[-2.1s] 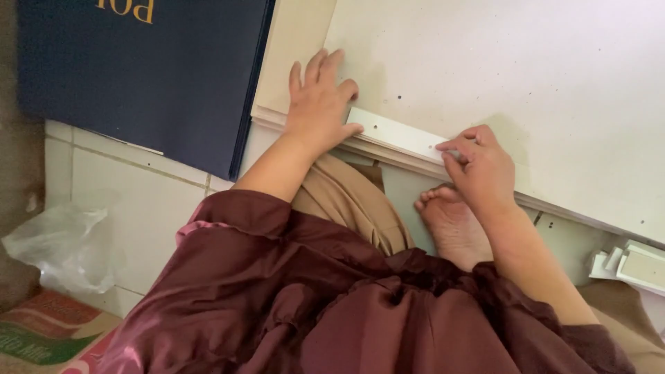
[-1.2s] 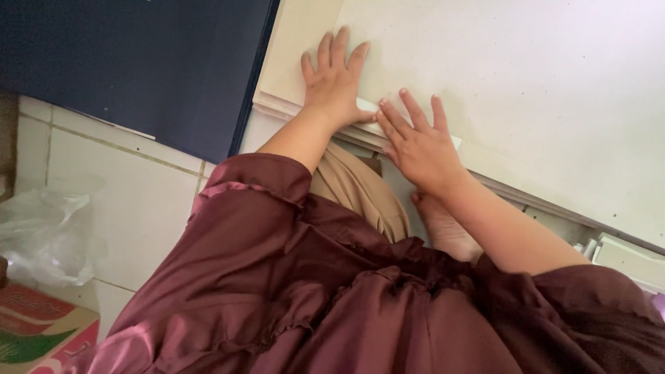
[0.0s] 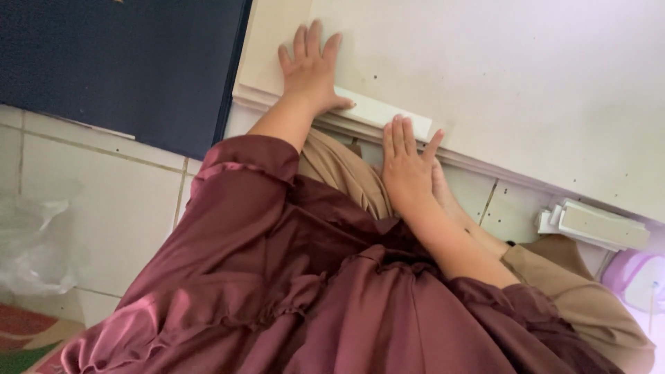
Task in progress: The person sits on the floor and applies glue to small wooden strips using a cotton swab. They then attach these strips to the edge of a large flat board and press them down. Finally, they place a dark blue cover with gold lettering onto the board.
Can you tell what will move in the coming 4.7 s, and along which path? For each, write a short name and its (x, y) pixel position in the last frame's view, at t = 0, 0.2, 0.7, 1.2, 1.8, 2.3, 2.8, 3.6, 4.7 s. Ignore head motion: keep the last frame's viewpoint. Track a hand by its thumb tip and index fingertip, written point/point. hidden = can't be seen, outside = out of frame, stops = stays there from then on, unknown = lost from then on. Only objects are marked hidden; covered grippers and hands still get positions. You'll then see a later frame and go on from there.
left hand: (351, 108)/(335, 34) (350, 107)/(335, 34) (350, 109)/(335, 36) (347, 110)/(333, 38) (347, 107)/(333, 35) (346, 107)/(333, 34) (379, 121)/(362, 40) (375, 118)/(365, 35) (338, 84)/(323, 9)
right hand: (383, 157)/(387, 124) (371, 157)/(387, 117) (431, 114)/(427, 101) (415, 131)/(426, 120) (414, 131)/(425, 119) (419, 122)/(424, 121) (415, 125)/(424, 119) (375, 156)/(390, 110) (390, 148)/(381, 114)

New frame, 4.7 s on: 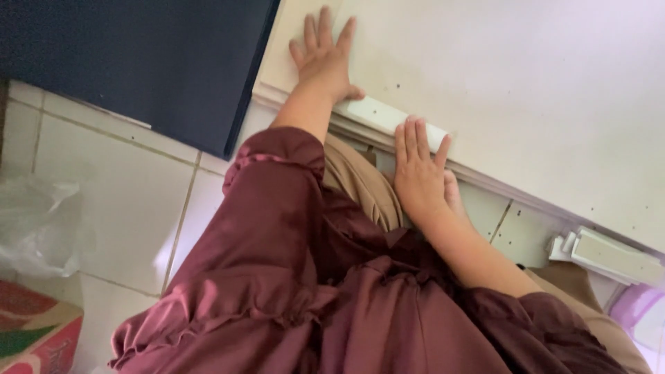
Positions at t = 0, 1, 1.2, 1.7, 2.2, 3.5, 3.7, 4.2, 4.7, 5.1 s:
large cream cardboard sheet: (499, 91) (499, 91) (499, 91) (499, 91) (499, 91) (563, 122) (578, 129) (475, 86) (462, 81) (499, 86)
white two-hole strip: (392, 121) (392, 121) (392, 121) (392, 121) (392, 121) (414, 151) (418, 149) (266, 119) (264, 118) (311, 108)
left hand: (358, 92)/(351, 17) (369, 115)/(358, 25) (376, 116)/(357, 26) (376, 119)/(356, 29) (378, 120)/(358, 30) (357, 72)/(347, 57) (350, 58)/(339, 38) (164, 20)/(155, 5) outside (197, 2)/outside
right hand: (405, 160)/(399, 126) (401, 157)/(402, 123) (408, 160)/(405, 127) (394, 156)/(396, 120) (386, 154)/(376, 124) (431, 189)/(462, 154) (451, 199)/(498, 170) (532, 220)/(543, 199) (536, 215)/(537, 219) (588, 222)/(577, 227)

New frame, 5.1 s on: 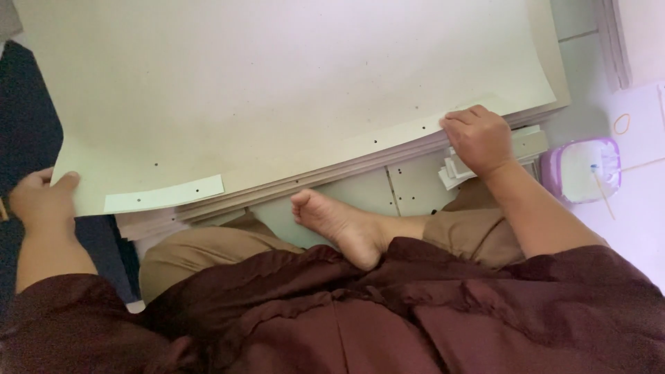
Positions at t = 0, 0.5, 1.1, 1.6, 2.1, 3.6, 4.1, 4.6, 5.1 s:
large cream cardboard sheet: (286, 83) (291, 76) (300, 66) stops
white two-hole strip: (165, 194) (168, 188) (172, 179) stops
two-hole strip, brown with white face: hidden (480, 150) (472, 128) (431, 168) (432, 157) (397, 122) (391, 123) (390, 123) (396, 124)
brown two-hole strip: hidden hidden hidden (454, 156) (460, 140) (468, 163) stops
brown two-hole strip: hidden hidden hidden (455, 140) (517, 116) (491, 159) stops
cotton swab glue applicator: (604, 192) (604, 192) (604, 192) (604, 192) (604, 192) (578, 187) (585, 186) (599, 200) (607, 204)
right hand: (450, 118)/(446, 128) (454, 178)/(444, 155) (437, 155)/(446, 128) (441, 130)/(445, 113) (508, 90)/(513, 80) (579, 194)/(579, 194) (605, 191)/(597, 195) (622, 214)/(614, 220) (614, 228)/(601, 231)

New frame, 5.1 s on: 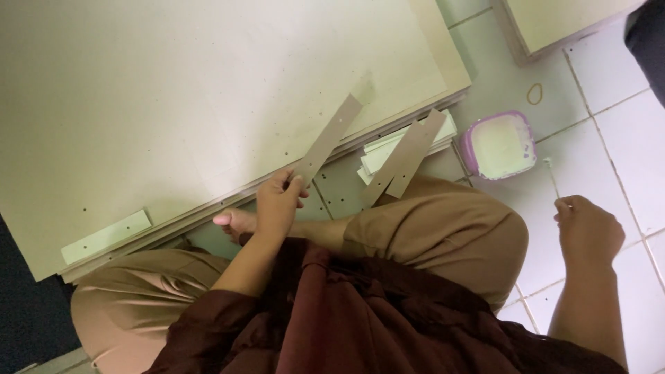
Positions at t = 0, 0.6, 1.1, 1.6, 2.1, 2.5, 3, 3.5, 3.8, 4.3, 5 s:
two-hole strip, brown with white face: (326, 141) (364, 125) (366, 120) stops
cotton swab glue applicator: (554, 182) (398, 137) (387, 128) (389, 127) (390, 129) (377, 144) (389, 128) (373, 140) (373, 139) (367, 141) (393, 135)
left hand: (298, 180)/(309, 178) (335, 150)/(333, 138) (336, 148)/(336, 137) stops
right hand: (565, 204)/(556, 208) (415, 156)/(415, 150) (401, 144)/(404, 141) (407, 143)/(406, 140) (404, 148)/(406, 145) (394, 158)/(397, 154) (399, 148)/(402, 145) (389, 152)/(392, 148) (389, 150)/(392, 147) (384, 154)/(388, 151) (407, 150)/(411, 148)

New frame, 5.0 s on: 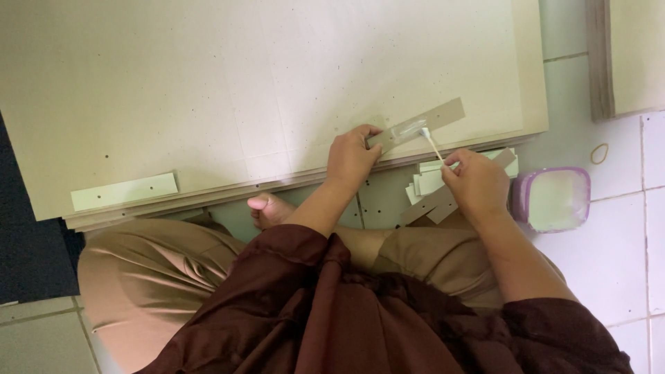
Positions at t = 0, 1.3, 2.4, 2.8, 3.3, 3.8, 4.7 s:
cotton swab glue applicator: (434, 148) (414, 152) (423, 155) (423, 147) (413, 145) (443, 141) (437, 143)
right hand: (445, 167)/(449, 165) (425, 171)/(431, 168) (433, 173)/(439, 171) (432, 166)/(437, 165) (424, 162)/(430, 162) (450, 161)/(456, 159) (442, 163)/(447, 162)

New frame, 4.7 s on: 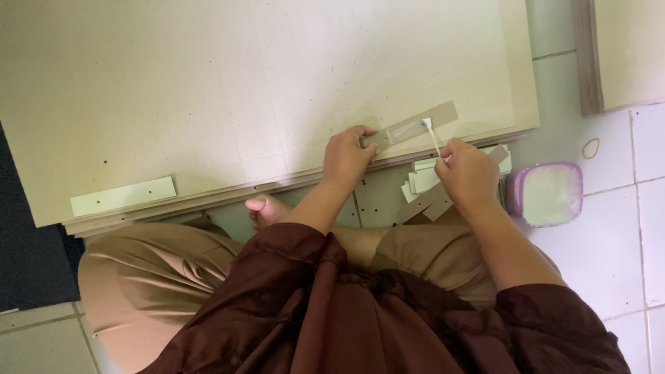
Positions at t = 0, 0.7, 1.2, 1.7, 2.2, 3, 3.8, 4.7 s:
large cream cardboard sheet: (258, 89) (258, 89) (258, 89) (258, 89) (258, 89) (255, 68) (266, 55) (265, 62)
white two-hole strip: (124, 196) (124, 196) (124, 196) (124, 196) (124, 196) (110, 178) (120, 174) (123, 173)
two-hole strip, brown with white face: (409, 128) (407, 123) (409, 154) (446, 138) (539, 55) (548, 41) (544, 26) (375, 121)
cotton swab glue applicator: (433, 139) (438, 129) (577, 184) (565, 192) stops
left hand: (373, 146)/(375, 136) (373, 145)/(374, 132) (360, 176)/(363, 162) (391, 184)/(393, 169) (370, 171)/(375, 161) (309, 153)/(315, 151) (339, 120)/(343, 133) (350, 146)/(354, 141)
right hand: (438, 160)/(444, 158) (453, 154)/(454, 150) (595, 193)/(586, 196) (410, 186)/(409, 160) (466, 118)/(474, 103) (498, 76)/(500, 87) (489, 73)/(496, 79) (405, 129)/(401, 105)

